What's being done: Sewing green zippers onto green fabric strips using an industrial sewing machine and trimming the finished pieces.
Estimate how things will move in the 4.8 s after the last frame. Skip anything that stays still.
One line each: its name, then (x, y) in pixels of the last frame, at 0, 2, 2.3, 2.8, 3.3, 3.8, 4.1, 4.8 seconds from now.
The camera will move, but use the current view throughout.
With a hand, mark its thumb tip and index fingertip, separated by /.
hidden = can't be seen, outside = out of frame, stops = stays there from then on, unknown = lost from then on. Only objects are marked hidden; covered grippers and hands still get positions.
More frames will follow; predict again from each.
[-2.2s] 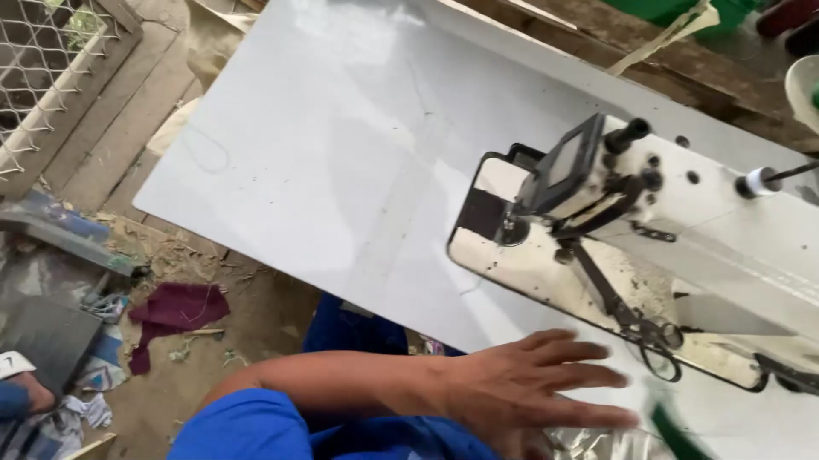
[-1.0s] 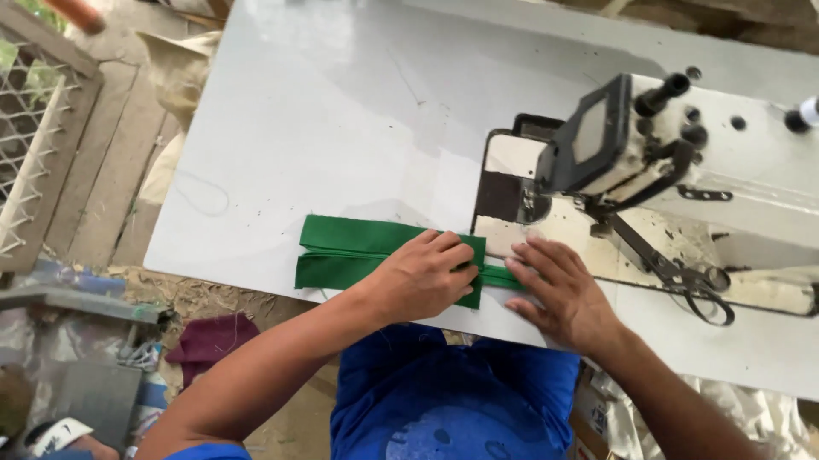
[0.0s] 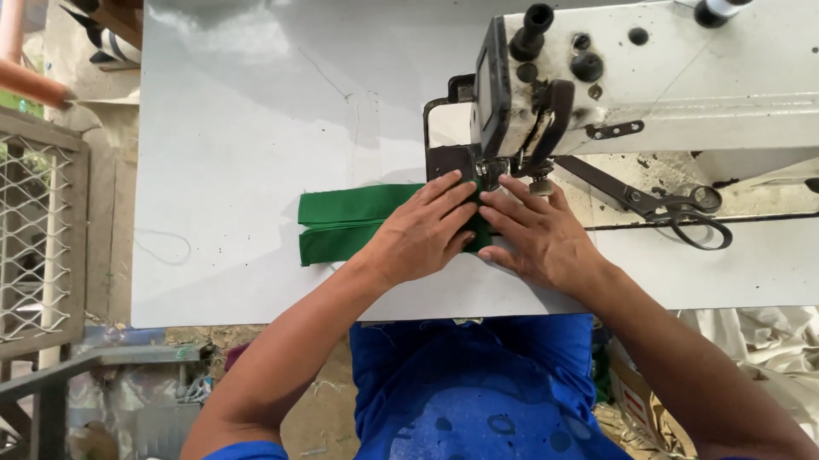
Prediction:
green fabric panel with sewn-in zipper: (390, 222) (386, 192) (383, 188) (388, 181) (388, 190) (391, 199) (388, 198) (329, 271)
large black scissors: (640, 202) (640, 202) (640, 202) (640, 202) (640, 202) (640, 202) (640, 202) (652, 189)
left hand: (473, 232)/(477, 204) (468, 207)/(464, 191) (466, 208)/(463, 185) (471, 199)/(468, 182) (470, 213)/(464, 196) (470, 222)/(464, 205) (468, 224)/(457, 212) (399, 308)/(397, 311)
right hand: (478, 252)/(485, 212) (753, 214)/(813, 183) (744, 216)/(802, 185) (775, 207)/(793, 197) (792, 213)/(790, 194) (793, 206)/(800, 184) (795, 204)/(790, 186) (583, 189)/(591, 162)

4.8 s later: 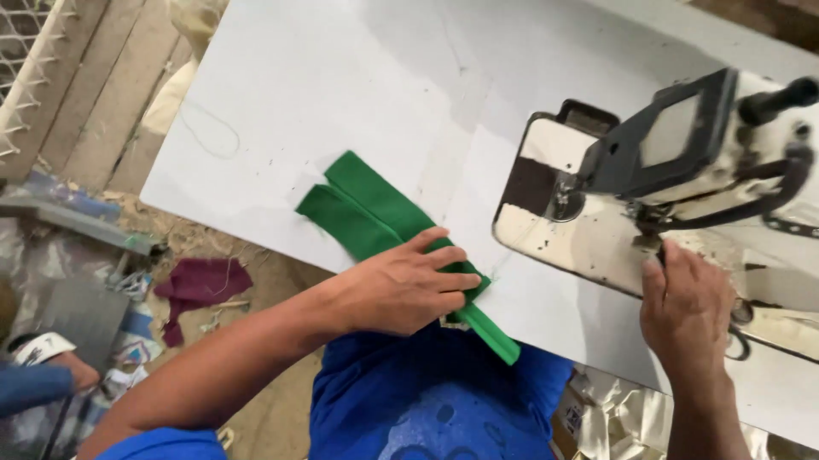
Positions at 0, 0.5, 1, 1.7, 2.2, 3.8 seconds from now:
green fabric panel with sewn-in zipper: (390, 238) (365, 269) (362, 268) (370, 267) (389, 258) outside
large black scissors: (710, 291) (624, 341) (574, 334) (576, 330) (631, 257) (681, 287)
left hand: (447, 304)/(442, 305) (437, 313)/(449, 305) (432, 326)/(444, 311) (435, 343)/(450, 316) (410, 317)/(403, 264) unknown
right hand: (650, 264)/(664, 242) (553, 320)/(568, 321) (499, 310)/(531, 324) (503, 301)/(534, 316) (599, 268)/(628, 240) outside

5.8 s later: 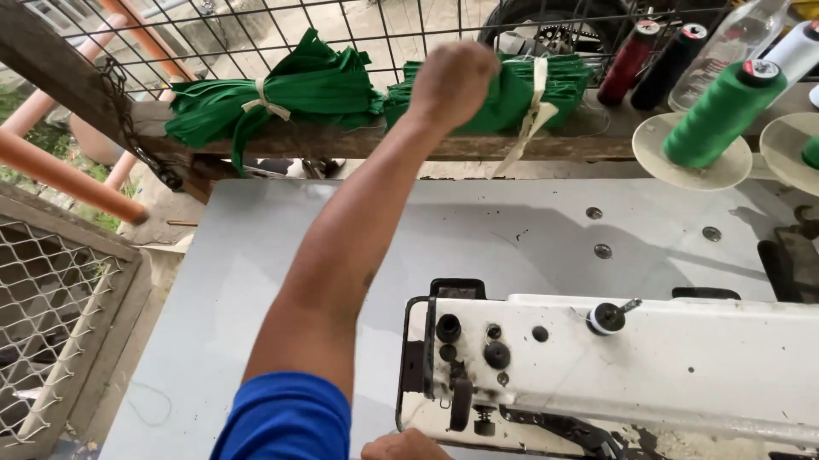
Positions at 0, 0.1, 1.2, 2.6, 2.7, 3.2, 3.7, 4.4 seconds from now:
dark green fabric strip: (502, 92) (484, 33) (392, 366) (399, 378) (384, 377) (387, 393) (390, 383) (382, 412)
green zipper: hidden hidden hidden hidden outside (360, 451) outside outside
left hand: (485, 58)/(492, 71) (441, 13)/(448, 39) (319, 107)/(325, 106) unknown

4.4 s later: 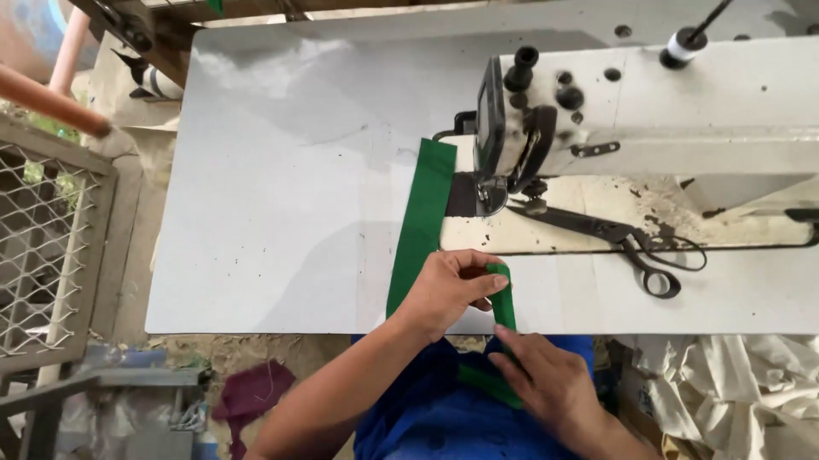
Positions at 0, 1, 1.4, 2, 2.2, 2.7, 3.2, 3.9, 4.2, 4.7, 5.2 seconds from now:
large black scissors: (614, 233) (614, 233) (606, 227) (564, 249) (616, 216) (658, 218) stops
dark green fabric strip: (420, 227) (420, 227) (420, 227) (420, 227) (420, 227) (420, 227) (442, 270) (443, 310) (419, 330) (454, 318) (455, 307)
green zipper: (503, 307) (498, 314) (495, 313) (492, 318) (492, 320) (489, 316) (512, 303) (470, 286) (539, 317) (563, 324) (494, 265)
left hand: (507, 282)/(506, 270) (495, 276)/(499, 276) (489, 275)/(490, 284) (487, 285)/(489, 285) (488, 288)/(490, 287) (482, 283)/(485, 281) (439, 272)/(436, 255) (449, 258)/(440, 223) (422, 308)/(411, 283) (458, 275)/(453, 251) (456, 256)/(452, 244)
right hand: (497, 356)/(504, 323) (500, 273)/(503, 274) (577, 222)/(588, 202) (547, 256)/(543, 237) (571, 252)/(575, 230) (491, 293)/(503, 272) (511, 283)/(515, 257) (466, 279)/(461, 272) (538, 238)/(522, 219) (532, 255)/(526, 236) (475, 265)/(477, 247)

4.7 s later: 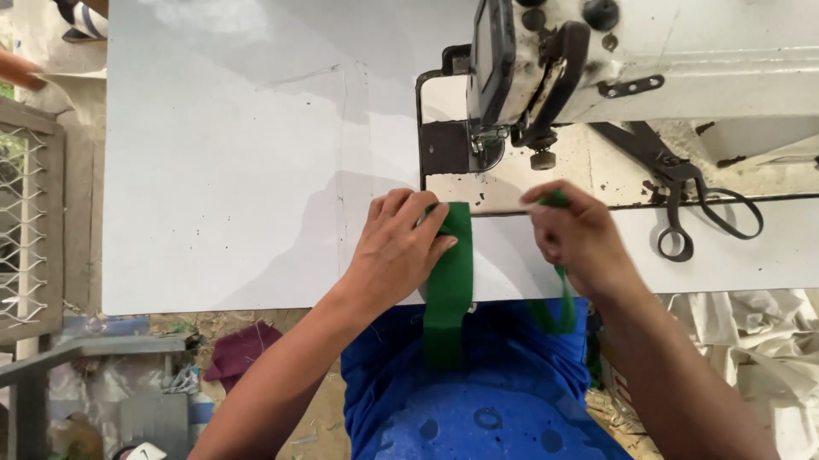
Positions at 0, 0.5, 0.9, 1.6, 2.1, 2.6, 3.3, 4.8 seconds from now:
green zipper: (564, 287) (490, 225) (489, 222) (511, 245) (506, 246) (511, 244) (510, 253) (502, 262)
left hand: (451, 238)/(445, 211) (449, 217)/(444, 204) (451, 209)/(447, 204) (463, 251)/(472, 248) (457, 249)/(460, 248) (463, 253)/(469, 240) (462, 254)/(462, 257) (451, 283)/(448, 287)
right hand: (533, 214)/(526, 193) (470, 226)/(471, 206) (468, 217)/(470, 206) (484, 255)/(483, 257) (481, 257)/(480, 255) (485, 250)/(485, 251) (482, 258)/(481, 261) (518, 258)/(486, 216)

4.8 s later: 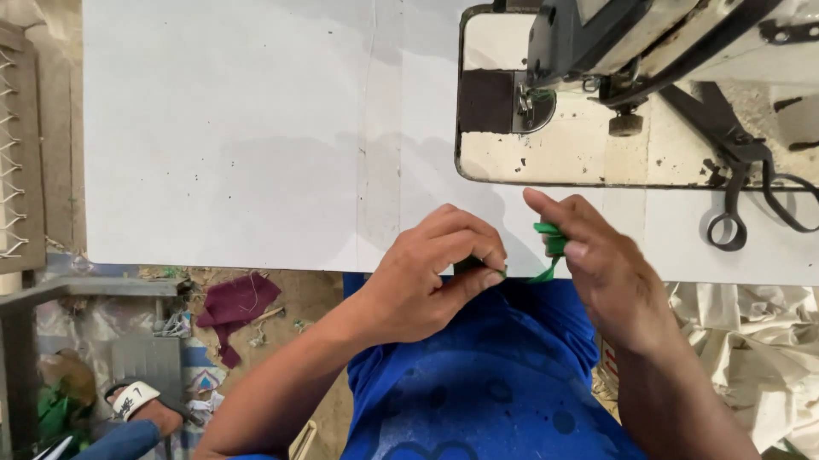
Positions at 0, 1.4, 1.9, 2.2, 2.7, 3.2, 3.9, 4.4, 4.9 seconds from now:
dark green fabric strip: (473, 268) (479, 257) (487, 277) (476, 284) (497, 281) (495, 289) (497, 278) (488, 280) (495, 276)
green zipper: (552, 243) (526, 237) (523, 211) (517, 228) (526, 235) (530, 245) (529, 252) (531, 249) (542, 233)
left hand: (499, 265)/(496, 270) (492, 209)/(494, 210) (514, 245)/(514, 239) (504, 232)/(498, 226) (500, 246)/(503, 244) (507, 256)/(513, 257) (501, 256)/(505, 255) (501, 256)/(498, 261) (501, 247)/(500, 250)
right hand: (573, 241)/(536, 188) (523, 200)/(520, 191) (519, 227)/(506, 220) (501, 256)/(508, 244) (513, 250)/(503, 245) (509, 256)/(506, 248) (514, 258)/(514, 260) (519, 250)/(524, 258) (535, 243)/(530, 251)

